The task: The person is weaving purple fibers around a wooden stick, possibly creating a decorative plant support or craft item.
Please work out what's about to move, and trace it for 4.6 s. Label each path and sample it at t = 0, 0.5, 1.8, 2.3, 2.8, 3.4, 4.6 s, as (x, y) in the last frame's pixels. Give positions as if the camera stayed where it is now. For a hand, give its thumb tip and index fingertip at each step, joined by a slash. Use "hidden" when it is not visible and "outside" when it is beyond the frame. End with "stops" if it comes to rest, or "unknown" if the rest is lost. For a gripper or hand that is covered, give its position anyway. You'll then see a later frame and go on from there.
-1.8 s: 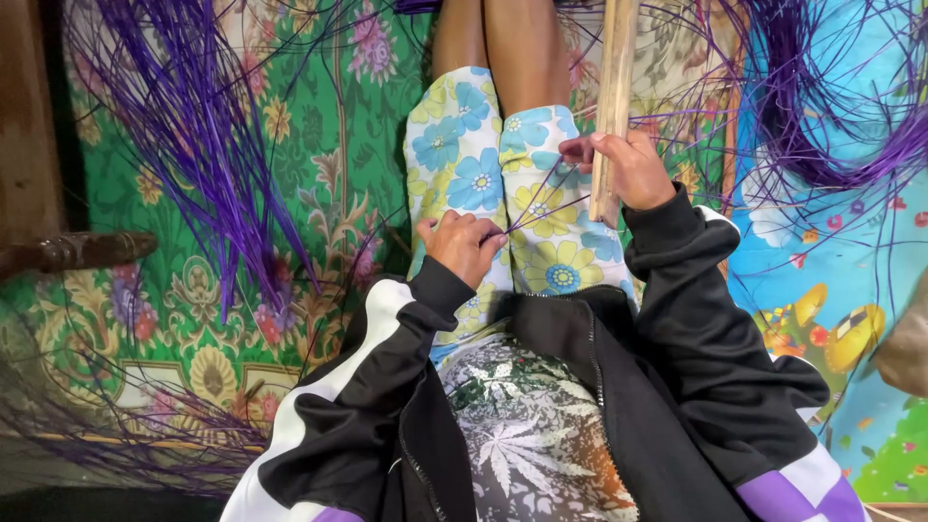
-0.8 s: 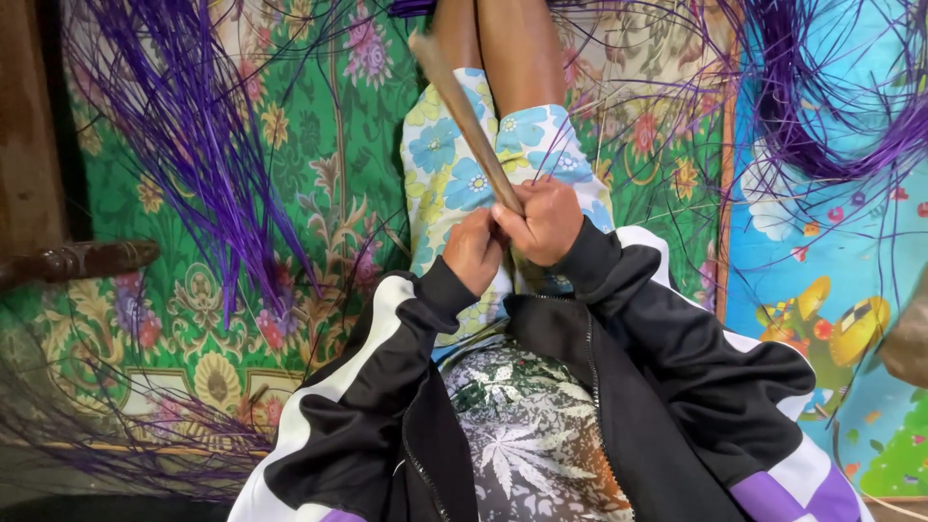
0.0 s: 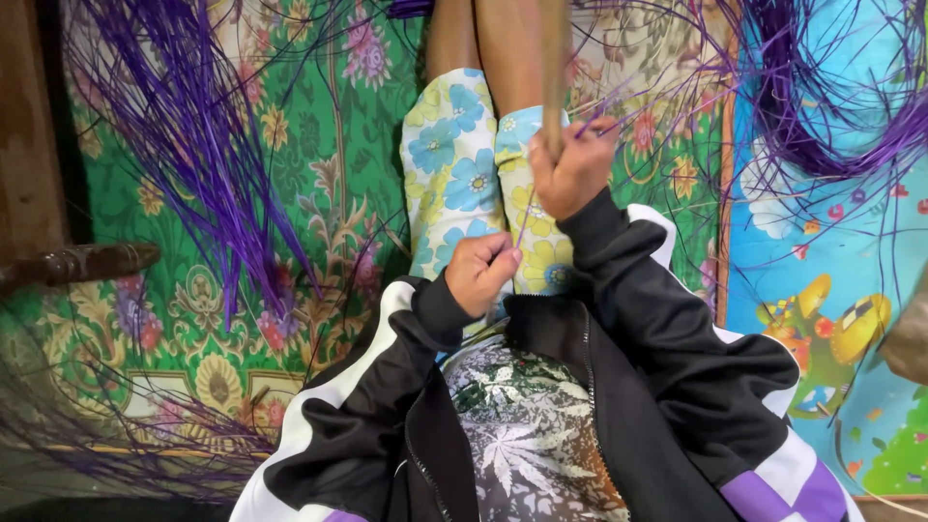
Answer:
wooden stick: (554, 80) (680, 59) (640, 54) hidden hidden (623, 95) (831, 30)
purple fiber strand: (526, 215) (561, 231) hidden hidden hidden hidden hidden
purple fiber strand: hidden hidden hidden (661, 140) (584, 174) (551, 170) (542, 169)
left hand: (519, 251)/(502, 276) (497, 332)/(489, 350) (471, 161)/(476, 162) (414, 159)/(409, 165) (481, 179)/(473, 170) (518, 174)/(522, 169) (451, 202)/(450, 197)
right hand: (532, 139)/(553, 145) (642, 89)/(639, 102) (621, 118)/(633, 123) unknown

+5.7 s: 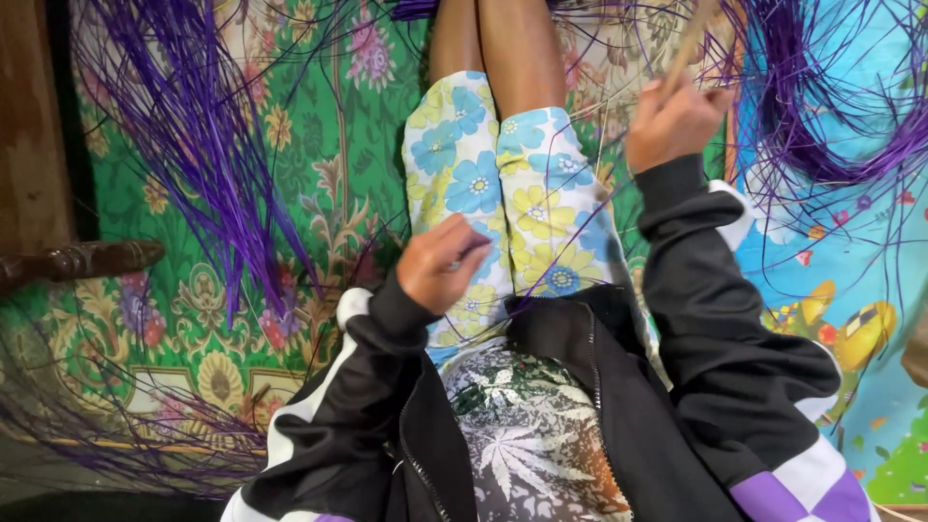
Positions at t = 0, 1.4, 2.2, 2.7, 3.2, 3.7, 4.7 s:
wooden stick: (684, 51) (625, 49) (804, 33) (541, 72) (688, 40) (742, 35) (617, 49)
purple fiber strand: (566, 244) (558, 197) (547, 138) (517, 169) (555, 236) (503, 125) (565, 196)
left hand: (486, 250)/(482, 249) (537, 232)/(551, 225) (421, 165)/(418, 165) (524, 198)/(521, 208) (481, 338)/(488, 335) (200, 162)/(65, 136) (542, 213)/(549, 209)
right hand: (656, 81)/(657, 83) (589, 96)/(590, 96) (740, 71)/(724, 72) (517, 153)/(522, 152) (642, 79)/(644, 80) (696, 78)/(695, 83) (585, 87)/(581, 93)

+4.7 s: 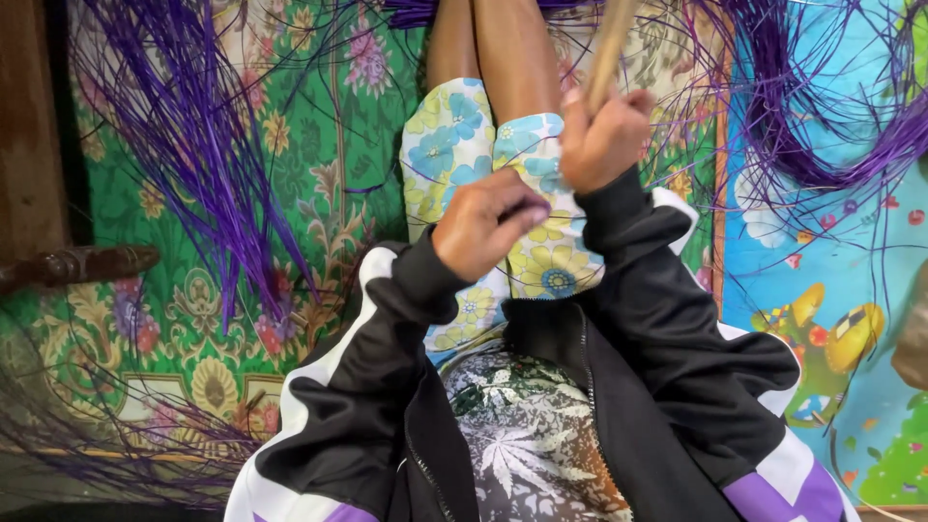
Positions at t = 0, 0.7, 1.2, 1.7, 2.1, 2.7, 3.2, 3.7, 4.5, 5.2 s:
wooden stick: (608, 58) (764, 37) (564, 81) (679, 45) (745, 46) (850, 99) (673, 55) (705, 60) (574, 78) (652, 38)
purple fiber strand: (558, 200) (320, 165) (496, 163) (539, 208) (473, 178) hidden hidden hidden hidden hidden
purple fiber strand: hidden hidden hidden hidden hidden hidden hidden (550, 153) (530, 197) (550, 197)
left hand: (536, 216)/(542, 212) (294, 203)/(305, 200) (517, 190)/(515, 200) (463, 276)/(468, 273) (183, 270)/(190, 262) (42, 178)/outside (510, 167)/(501, 159) (512, 183)/(509, 171) (518, 191)/(518, 190) (527, 232)/(521, 233)
right hand: (577, 94)/(573, 100) (688, 75)/(687, 65) (520, 159)/(524, 163) (634, 81)/(630, 89) (693, 95)/(702, 96) (785, 126)/(780, 137) (626, 129)/(627, 129) (625, 112)/(627, 125) (533, 147)/(535, 145) (597, 92)/(609, 113)

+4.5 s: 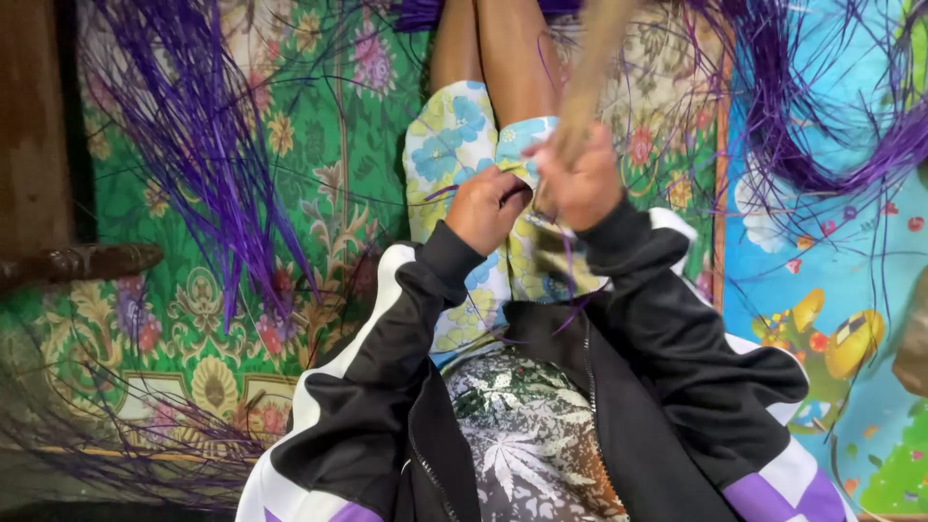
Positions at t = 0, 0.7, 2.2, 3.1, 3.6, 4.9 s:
wooden stick: (584, 87) (662, 49) (553, 73) (779, 58) (607, 69) (595, 60)
purple fiber strand: (536, 203) (557, 204) (531, 165) (531, 166) (541, 177) (558, 149)
left hand: (525, 196)/(525, 196) (533, 238)/(528, 238) (521, 177)/(530, 191) (391, 159)/(395, 145) (546, 185)/(544, 191) (551, 158)/(550, 169)
right hand: (541, 153)/(544, 152) (607, 101)/(617, 121) (539, 127)/(554, 152) (723, 86)/(723, 85) (555, 127)/(552, 156) (566, 116)/(581, 139)

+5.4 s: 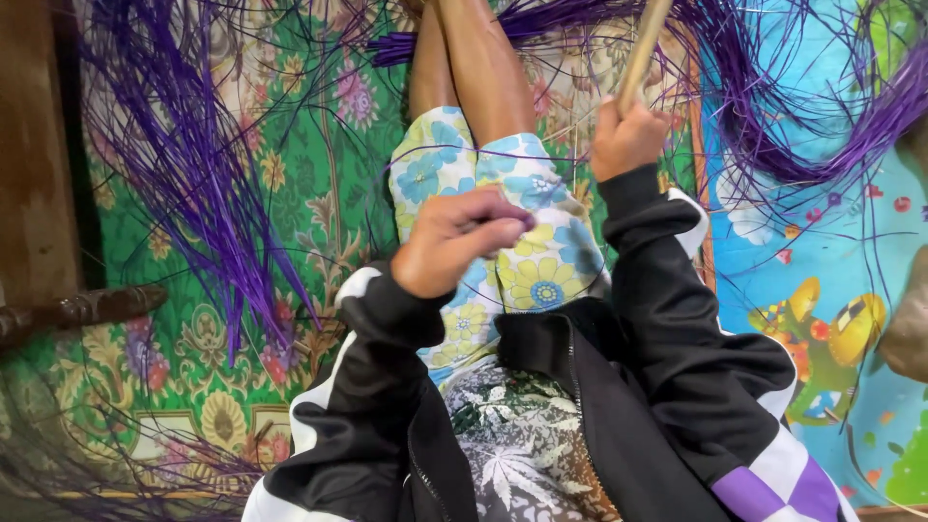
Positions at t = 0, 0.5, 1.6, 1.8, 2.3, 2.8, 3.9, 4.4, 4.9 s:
wooden stick: (642, 55) (732, 52) (653, 54) (679, 52) (771, 61) (851, 155) (634, 64) (671, 70) (564, 84)
purple fiber strand: (558, 196) (477, 152) (538, 252) (515, 249) (376, 205) hidden hidden hidden hidden
purple fiber strand: hidden hidden hidden hidden hidden hidden (517, 181) (528, 180) (518, 218)
left hand: (508, 228)/(521, 224) (313, 189)/(320, 177) (501, 320)/(507, 317) (399, 333)/(412, 322) (6, 316)/(3, 282) (15, 245)/(52, 228) (493, 211)/(491, 206) (495, 208)/(495, 208) (509, 230)/(498, 245)
right hand: (608, 99)/(608, 109) (691, 87)/(694, 90) (604, 101)/(596, 94) (627, 103)/(624, 100) (699, 131)/(704, 133) (801, 160)/(793, 163) (565, 137)/(569, 148) (600, 144)/(575, 167) (538, 147)/(546, 159)

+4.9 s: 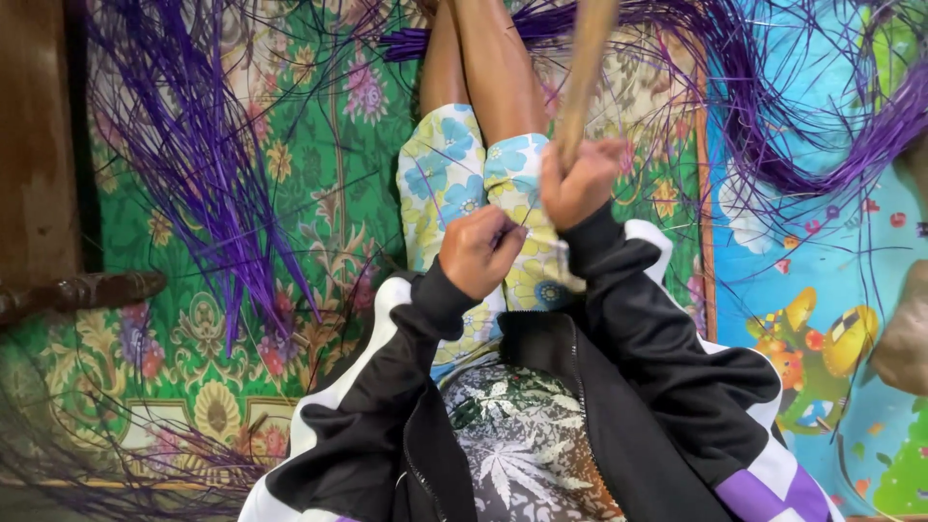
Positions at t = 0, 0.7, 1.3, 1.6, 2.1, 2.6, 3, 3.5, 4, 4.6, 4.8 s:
wooden stick: (583, 87) (731, 52) (631, 51) (629, 49) (738, 22) (582, 71) (606, 62) (718, 58) (553, 82) (618, 57) (662, 59)
purple fiber strand: (529, 218) (504, 132) (545, 183) (555, 205) (502, 222) (525, 194) (554, 230) (499, 236) (521, 175) (540, 211) (502, 213)
left hand: (521, 228)/(508, 242) (429, 175)/(395, 141) (537, 191)/(536, 189) (551, 216)/(549, 221) (419, 262)/(416, 265) (521, 201)/(518, 204) (545, 260)/(550, 263) (208, 159)/(200, 143) (518, 180)/(523, 178) (520, 238)/(524, 238) (429, 259)/(444, 245)
right hand: (552, 148)/(559, 160) (673, 120)/(690, 128) (567, 140)/(569, 166) (565, 138)/(565, 167) (661, 110)/(672, 121) (548, 169)/(550, 160) (566, 121)/(558, 164) (660, 115)/(673, 118) (522, 143)/(538, 157) (577, 107)/(588, 126) (617, 104)/(623, 123)

